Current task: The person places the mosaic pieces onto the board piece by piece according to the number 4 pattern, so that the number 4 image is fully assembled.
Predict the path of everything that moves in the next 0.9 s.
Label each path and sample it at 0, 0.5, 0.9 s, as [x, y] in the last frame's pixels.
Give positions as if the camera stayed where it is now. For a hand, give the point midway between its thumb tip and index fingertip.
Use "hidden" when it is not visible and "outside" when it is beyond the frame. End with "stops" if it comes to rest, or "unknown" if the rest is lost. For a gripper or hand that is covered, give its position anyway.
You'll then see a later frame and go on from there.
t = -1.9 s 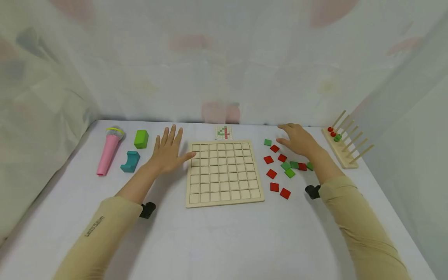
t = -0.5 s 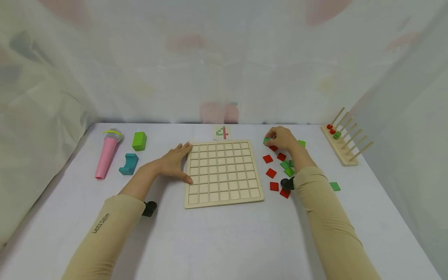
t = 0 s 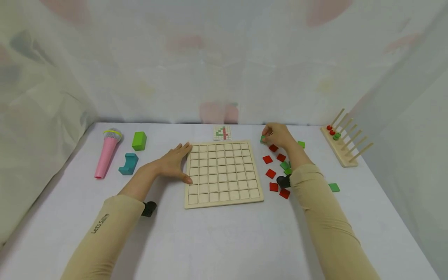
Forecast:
green square mosaic tile: [263, 139] [243, 138] [232, 143]
right hand: [259, 138] [237, 136] [226, 138]

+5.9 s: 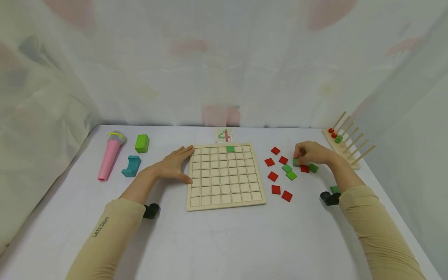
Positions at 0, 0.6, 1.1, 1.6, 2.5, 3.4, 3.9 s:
green square mosaic tile: [296, 162] [279, 149] [252, 147] [233, 147] [221, 154] stops
right hand: [292, 162] [274, 149] [247, 146] [228, 146] [216, 151] [217, 154] [217, 155]

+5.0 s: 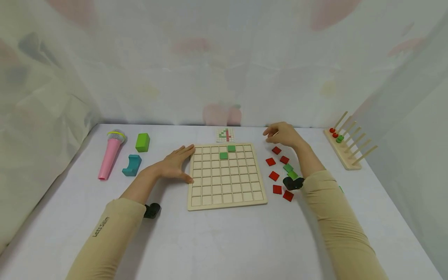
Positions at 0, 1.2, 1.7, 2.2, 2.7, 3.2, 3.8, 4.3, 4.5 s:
lime green square mosaic tile: hidden [305, 146] [305, 146] [305, 146] [298, 143] [272, 143] [245, 146] [228, 147] [223, 151]
right hand: [262, 137] [301, 145] [301, 146] [301, 146] [295, 142] [269, 142] [241, 145] [223, 146] [218, 149]

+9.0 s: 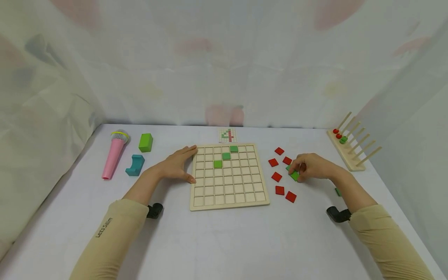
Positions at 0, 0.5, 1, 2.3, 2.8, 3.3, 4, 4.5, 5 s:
lime green square mosaic tile: [295, 177] [297, 176] [297, 177] [253, 162] [230, 159] [214, 162] [208, 171] stops
right hand: [289, 178] [291, 178] [289, 178] [247, 162] [223, 159] [208, 159] [202, 169] stops

